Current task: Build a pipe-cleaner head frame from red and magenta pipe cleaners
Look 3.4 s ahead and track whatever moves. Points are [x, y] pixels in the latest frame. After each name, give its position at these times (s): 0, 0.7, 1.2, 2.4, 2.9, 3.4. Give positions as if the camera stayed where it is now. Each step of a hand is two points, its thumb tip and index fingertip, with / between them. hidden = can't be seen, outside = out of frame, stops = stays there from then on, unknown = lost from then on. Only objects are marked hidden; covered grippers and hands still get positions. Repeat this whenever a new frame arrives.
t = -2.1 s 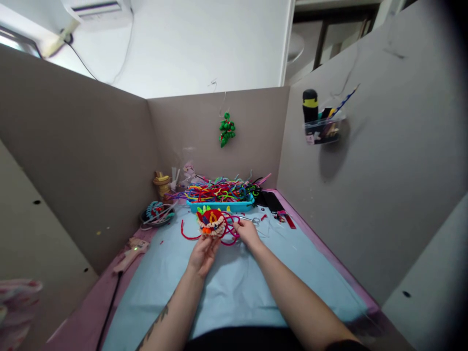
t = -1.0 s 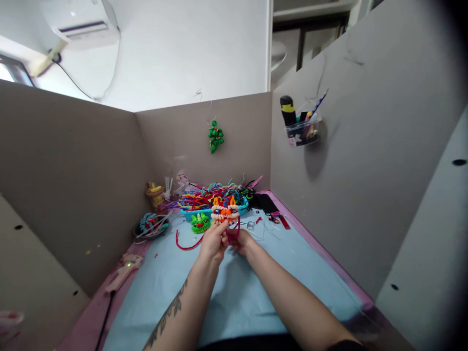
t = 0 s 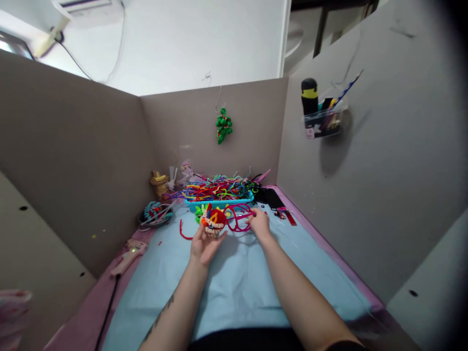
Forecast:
orange and red pipe-cleaner lion head: [214, 222] [216, 225] [215, 225] [211, 223] [225, 225] [234, 232]
magenta pipe-cleaner head frame: [238, 217] [234, 219] [231, 222] [228, 219] [236, 221] [241, 222]
left hand: [204, 223]/[209, 215] [207, 226]/[211, 217] [208, 226]/[210, 218] [202, 225]/[204, 221] [218, 232]/[218, 219] [227, 238]/[230, 225]
right hand: [249, 216]/[247, 210] [242, 217]/[240, 212] [240, 218]/[237, 212] [238, 215]/[238, 211] stops

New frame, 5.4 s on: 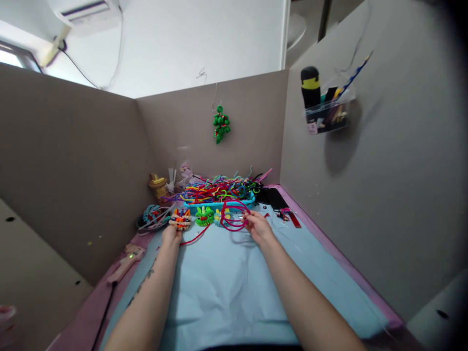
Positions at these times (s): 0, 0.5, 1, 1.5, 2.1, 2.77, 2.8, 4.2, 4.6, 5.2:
magenta pipe-cleaner head frame: [235, 215] [222, 228] [214, 235] [218, 238] [216, 241] [218, 238] [218, 238] [217, 236] [216, 240] [221, 247]
left hand: [174, 214]/[175, 213] [209, 230]/[213, 226] unknown
right hand: [244, 216]/[246, 213] [232, 225]/[233, 219] [226, 233]/[226, 227] [225, 239]/[212, 235] [215, 248]/[213, 223] [218, 246]/[217, 221] [218, 246]/[217, 221] [209, 249]/[213, 219] [207, 252]/[210, 222] [214, 231]/[215, 217]

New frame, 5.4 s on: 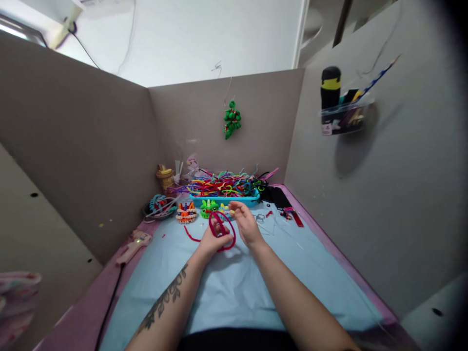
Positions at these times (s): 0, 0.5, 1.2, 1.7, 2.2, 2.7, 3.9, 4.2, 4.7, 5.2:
magenta pipe-cleaner head frame: [222, 231] [213, 228] [221, 232] [222, 232] [223, 231] [234, 225] [227, 217] [222, 215] [220, 216] [219, 219]
left hand: [233, 237]/[226, 223] [225, 231]/[223, 221] [219, 236]/[222, 223] [217, 236]/[221, 225] [216, 236]/[220, 226] [218, 234]/[206, 209] [224, 230]/[216, 223] [220, 224]/[220, 221] [216, 223]/[214, 222] [213, 226]/[215, 226]
right hand: [234, 211]/[230, 205] [225, 232]/[223, 234] [228, 235]/[218, 226] [233, 232]/[225, 233] [239, 227]/[230, 227] [246, 214]/[245, 211] [232, 217]/[229, 216] [227, 219]/[225, 217] [229, 221]/[227, 222] [230, 222]/[227, 216]

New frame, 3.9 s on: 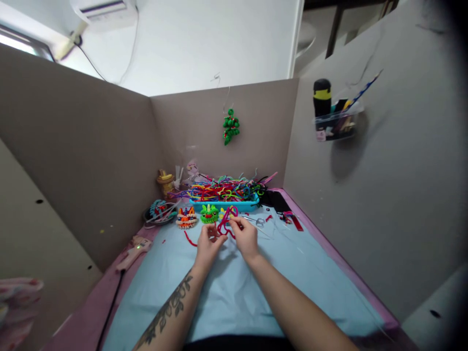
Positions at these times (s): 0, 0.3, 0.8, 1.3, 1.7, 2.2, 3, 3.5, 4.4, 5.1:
magenta pipe-cleaner head frame: [227, 221] [222, 220] [220, 221] [219, 224] [226, 226] [223, 229] [225, 231] [227, 233] [224, 233] [229, 232]
left hand: [225, 235]/[216, 227] [221, 229]/[221, 226] [217, 228]/[215, 227] [214, 231]/[216, 231] [220, 235]/[220, 238] [216, 232]/[217, 228] [220, 233]/[220, 230] [219, 232]/[222, 233] [215, 240]/[224, 234] [216, 231]/[217, 225]
right hand: [232, 221]/[229, 221] [227, 223]/[225, 222] [230, 225]/[227, 227] [230, 226]/[227, 221] [227, 222]/[226, 223] [234, 222]/[233, 217] [229, 224]/[228, 228] [230, 221]/[228, 222] [230, 238]/[230, 241] [236, 229]/[233, 233]

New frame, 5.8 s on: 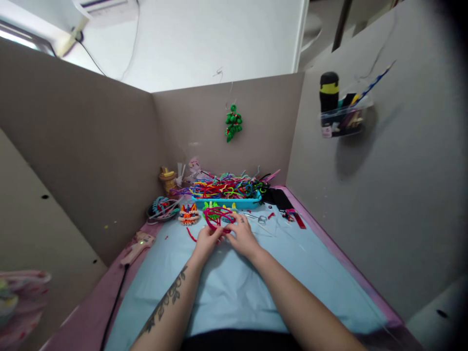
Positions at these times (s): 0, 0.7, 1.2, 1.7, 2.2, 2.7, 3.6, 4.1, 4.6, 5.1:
magenta pipe-cleaner head frame: [219, 219] [226, 218] [221, 211] [218, 218] [226, 233] [221, 207] [213, 200] stops
left hand: [224, 227]/[224, 232] [219, 226]/[220, 229] [218, 224]/[219, 227] [214, 226]/[214, 228] [215, 231]/[217, 224] [208, 209]/[204, 208] [202, 207]/[202, 204] [202, 205]/[201, 203] [204, 209]/[205, 207] [203, 206]/[205, 206]
right hand: [227, 234]/[224, 230] [234, 219]/[233, 220] [227, 223]/[226, 222] [236, 218]/[235, 216] [234, 219]/[238, 225] [248, 206]/[250, 206] [222, 197]/[221, 194] [220, 202]/[218, 201] [225, 198]/[221, 197] [224, 196]/[219, 195]

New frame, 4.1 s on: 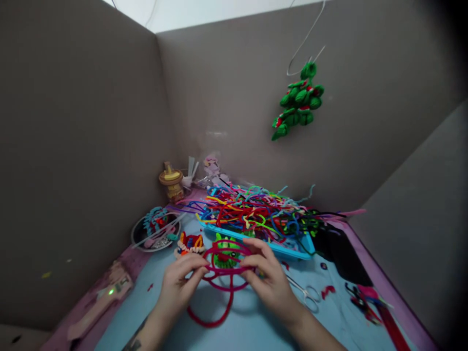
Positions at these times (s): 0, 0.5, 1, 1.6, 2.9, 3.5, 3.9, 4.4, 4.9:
magenta pipe-cleaner head frame: [229, 264] [229, 261] [230, 264] [243, 282] [219, 293] [219, 294] [225, 296] [215, 292] [218, 289]
left hand: [208, 269]/[207, 267] [211, 277]/[214, 276] [210, 271]/[214, 272] [215, 295]/[218, 296] [199, 268]/[197, 277] [209, 269]/[212, 255] [213, 272]/[213, 277] [218, 276]/[215, 281] [219, 290]/[218, 295]
right hand: [244, 268]/[239, 267] [256, 264]/[247, 260] [255, 262]/[245, 259] [271, 285]/[263, 293] [257, 307]/[244, 319] [251, 310]/[238, 317] [252, 288]/[245, 294] [247, 298]/[238, 304] [252, 300]/[238, 307]

